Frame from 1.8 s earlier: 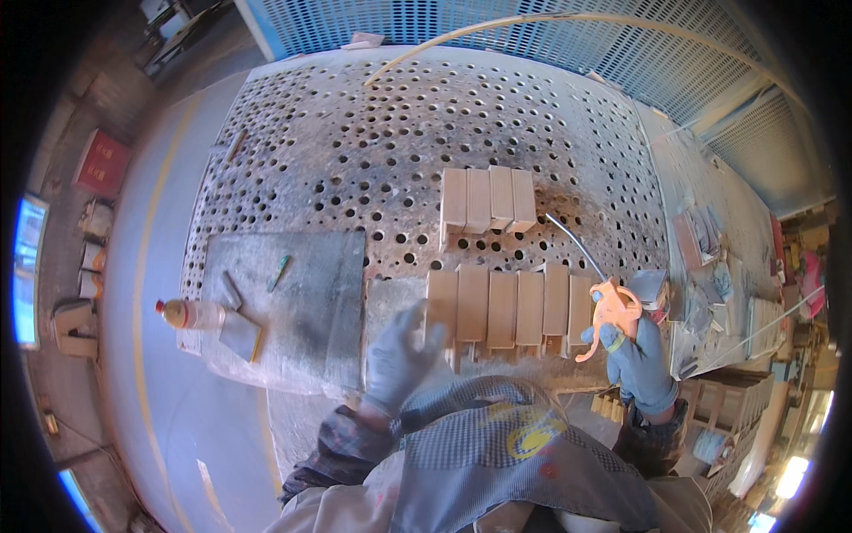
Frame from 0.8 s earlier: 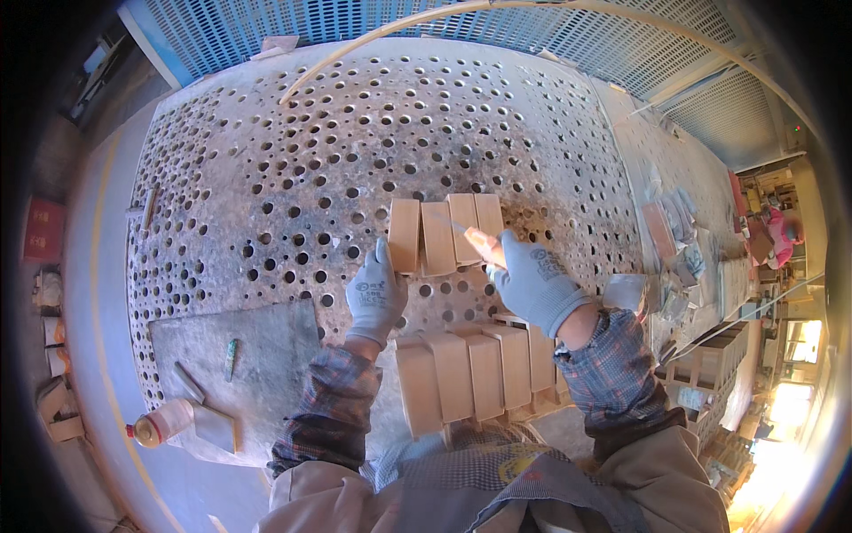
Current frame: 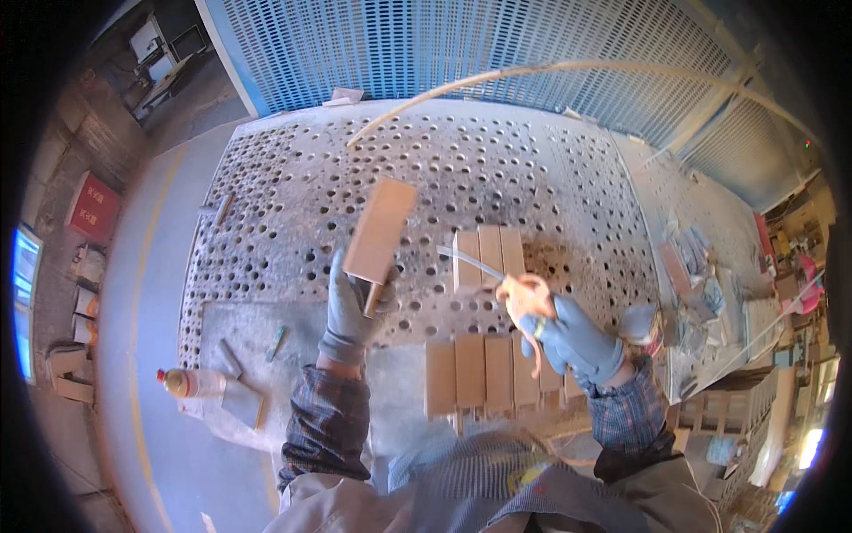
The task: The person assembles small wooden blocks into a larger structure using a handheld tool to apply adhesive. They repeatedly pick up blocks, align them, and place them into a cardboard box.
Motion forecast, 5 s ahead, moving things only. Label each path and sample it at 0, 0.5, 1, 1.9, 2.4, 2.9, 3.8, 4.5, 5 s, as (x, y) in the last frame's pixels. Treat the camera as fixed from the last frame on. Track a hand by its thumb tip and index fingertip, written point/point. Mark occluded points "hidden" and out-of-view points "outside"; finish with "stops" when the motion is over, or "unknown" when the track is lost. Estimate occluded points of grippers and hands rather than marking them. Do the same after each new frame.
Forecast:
orange air blow gun: (526, 298) (555, 382) (630, 359) (579, 310) (583, 332) (588, 317) (598, 308) (582, 294) (574, 305)
small wooden box: (379, 233) (385, 310) (398, 367) (406, 382) stops
small wooden box: (466, 260) (466, 260) (466, 260) (448, 247) (433, 245) (529, 356) (515, 348) (469, 324) (500, 364)
left hand: (350, 251)/(384, 244) (334, 330)/(382, 339) (400, 387)/(373, 369) (446, 270)/(424, 235) (395, 234)/(411, 249) (479, 381)/(497, 398) (442, 371)/(455, 339) (423, 338)/(424, 315) (471, 384)/(434, 316)
right hand: (522, 291)/(509, 276) (546, 406)/(535, 369) (624, 374)/(618, 362) (575, 328)/(571, 303) (575, 357)/(565, 344) (582, 333)/(569, 343) (572, 341)/(571, 328) (555, 322)/(560, 286) (548, 340)/(551, 300)

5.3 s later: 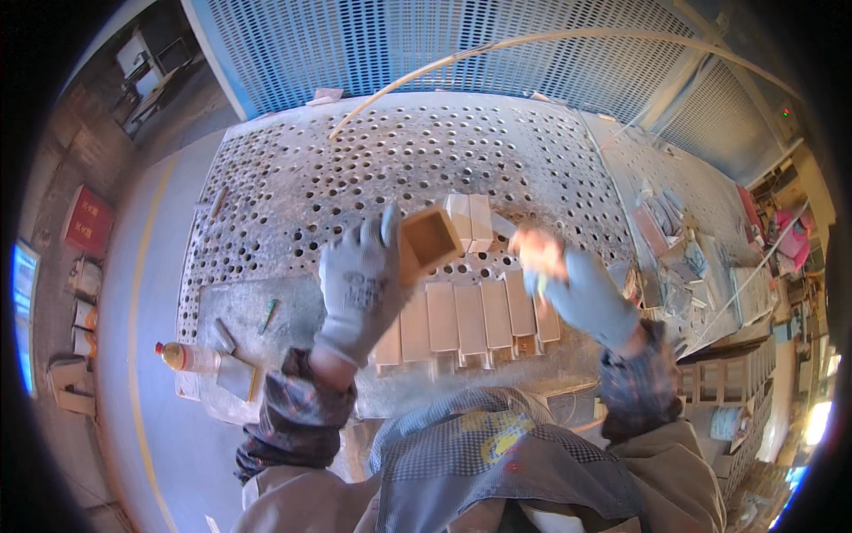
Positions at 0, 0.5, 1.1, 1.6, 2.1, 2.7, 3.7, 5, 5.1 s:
orange air blow gun: (537, 249) (487, 325) (586, 293) (518, 236) (555, 225) (536, 269) (605, 272) (589, 310) (604, 308)
small wooden box: (426, 243) (352, 242) (383, 330) stops
small wooden box: (459, 219) (459, 219) (459, 219) (451, 217) (422, 188) (374, 219) (362, 322) hidden hidden
left hand: (409, 273)/(392, 204) (312, 244)/(358, 239) (379, 324)/(359, 307) (434, 246)/(426, 220) (383, 185)/(407, 198) (318, 225)/(370, 253) (369, 341)/(350, 315) (480, 243)/(469, 194) (489, 242)/(474, 199)
right hand: (520, 279)/(512, 245) (481, 332)/(463, 304) (581, 305)/(574, 304) (519, 258)/(526, 252) (541, 244)/(536, 232) (521, 291)/(510, 263) (598, 281)/(594, 278) (579, 339)/(579, 317) (592, 337)/(590, 319)

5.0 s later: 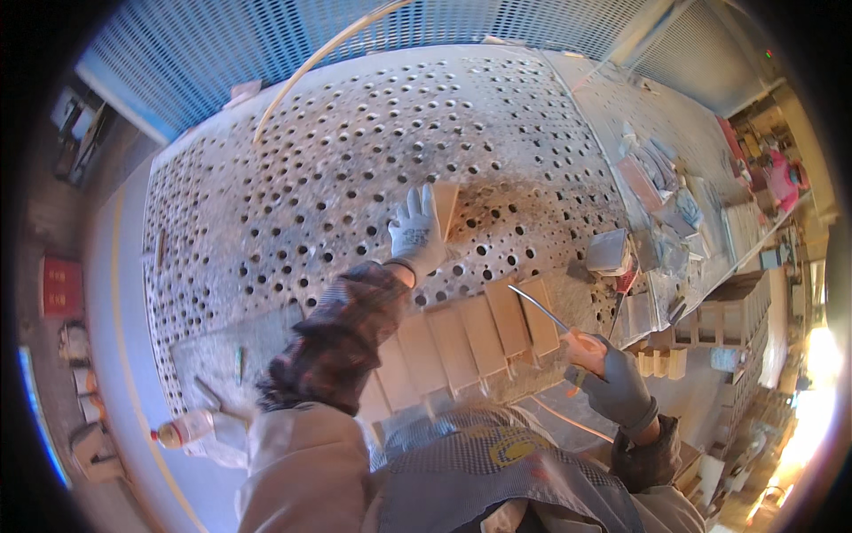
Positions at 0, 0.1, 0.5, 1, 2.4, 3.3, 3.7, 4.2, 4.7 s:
orange air blow gun: (584, 350) (603, 346) (527, 273) (553, 348) (555, 269) (555, 269) (555, 269) hidden hidden
small wooden box: (357, 391) (357, 391) (357, 391) (357, 391) (357, 391) (364, 383) (508, 458) outside outside
small wooden box: (443, 211) (444, 207) (422, 170) (289, 238) (336, 359) (301, 357) (462, 377) (579, 513) outside
stack of wooden boxes: (455, 345) (455, 345) (455, 345) (455, 345) (440, 323) (449, 376) (504, 456) outside outside
small wooden box: hidden hidden hidden hidden (457, 316) (461, 381) (501, 457) (505, 532) outside
left hand: (443, 241)/(420, 186) (455, 237)/(428, 187) (415, 214)/(374, 155) (263, 274)/(331, 247) (303, 362)/(321, 342) unknown
right hand: (573, 370)/(572, 340) (588, 366)/(586, 341) (535, 300)/(533, 269) (527, 362)/(505, 310) (561, 285)/(543, 279) (582, 392)/(580, 368) outside/(567, 517) outside outside

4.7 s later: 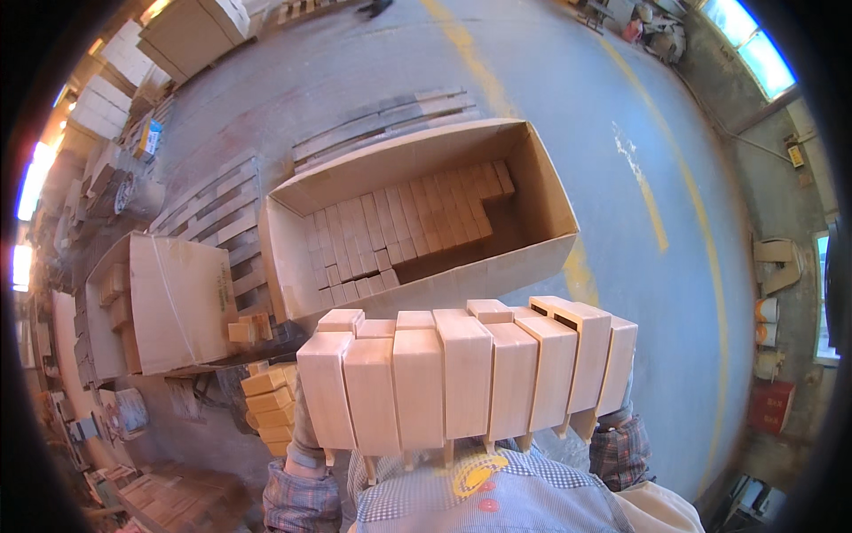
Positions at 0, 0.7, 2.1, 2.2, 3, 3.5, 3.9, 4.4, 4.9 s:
small wooden box: (371, 394) (343, 321) (350, 257) (352, 261) (347, 253) stops
small wooden box: (326, 389) (305, 312) (327, 257) (328, 262) (332, 253) stops
stack of wooden boxes: (465, 376) (427, 303) (405, 250) (410, 254) (397, 245) (397, 245) (397, 245) (397, 245) (419, 242)
small wooden box: (513, 380) (467, 295) (419, 236) (424, 239) (413, 231) (413, 231) (413, 231) (413, 231) (397, 237)
right hand: (622, 348)/(600, 332) (543, 220)/(520, 221) (456, 203)/(471, 195) (462, 205)/(473, 198) (512, 291)/(529, 301) (501, 294)/(511, 293) (504, 295)/(511, 296) (509, 296)/(521, 285) (449, 238)/(466, 236)

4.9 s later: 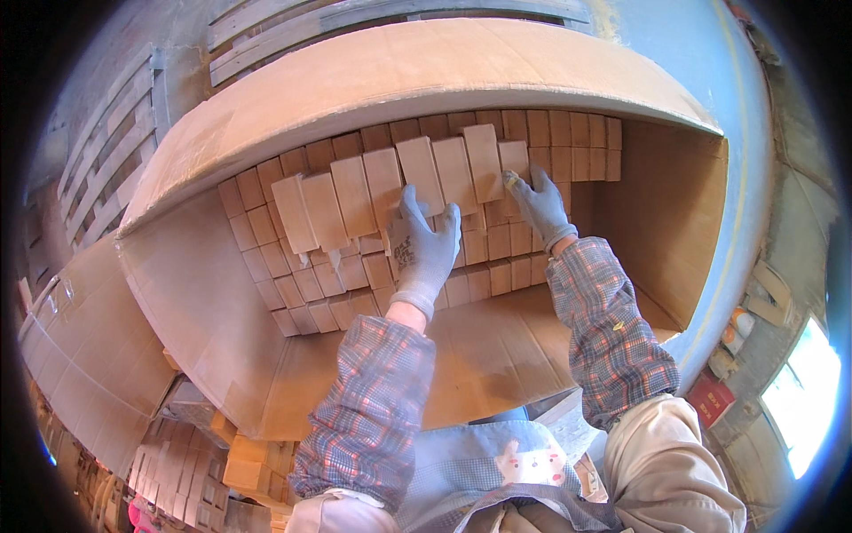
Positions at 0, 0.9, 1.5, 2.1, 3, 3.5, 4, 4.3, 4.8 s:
stack of wooden boxes: (450, 171) (473, 194) (340, 222) (336, 226) (600, 276) (581, 283) (492, 256) (497, 256) (509, 257)
small wooden box: (419, 173) (429, 197) (275, 232) (277, 240) (565, 270) (556, 287) (449, 259) (453, 260) (434, 257)
left hand: (449, 210)/(407, 187) (453, 220)/(408, 211) (300, 242)/(271, 241) (242, 245)/(272, 225) (545, 254)/(547, 254) (517, 278)/(520, 270) (402, 276)/(403, 258) (392, 279)/(429, 270) (440, 293)/(437, 278)
right hand: (507, 179)/(522, 168) (515, 190)/(529, 174) (393, 222)/(422, 186) (398, 191)/(399, 163) (620, 283)/(626, 260) (595, 290)/(603, 258) (553, 242)/(540, 227) (555, 247)/(545, 233) (554, 254)/(542, 239)

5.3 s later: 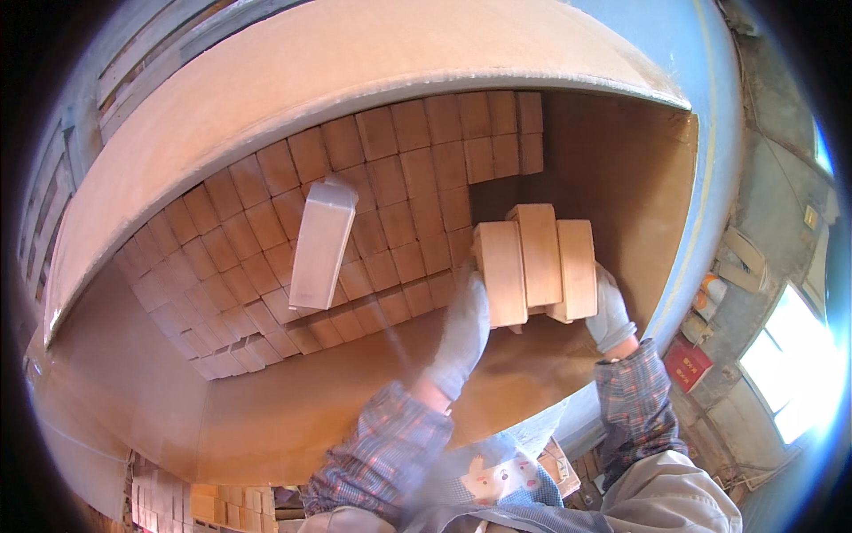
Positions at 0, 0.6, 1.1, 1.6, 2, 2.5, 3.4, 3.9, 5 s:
stack of wooden boxes: (535, 266) (512, 223) (503, 223) stops
small wooden box: (321, 247) (321, 247) (321, 247) (321, 247) (393, 302) (502, 300) hidden hidden (478, 283)
small wooden box: hidden hidden hidden hidden (318, 244) (318, 244) (377, 274) (508, 306) (499, 279)
left hand: (476, 278)/(475, 263) (465, 226)/(481, 247) (444, 298)/(448, 291) (350, 339)/(278, 303) (397, 339)/(342, 292) (496, 351)/(466, 317) (391, 309)/(353, 284) (517, 368)/(488, 315) (484, 376)/(471, 336)
right hand: (567, 276)/(563, 257) (550, 208)/(539, 211) (541, 243)/(516, 252) (539, 241)/(522, 251) (439, 333)/(463, 281) (499, 280)/(493, 283) (449, 314)/(474, 275) (520, 317)/(518, 285) (489, 260)/(494, 261)

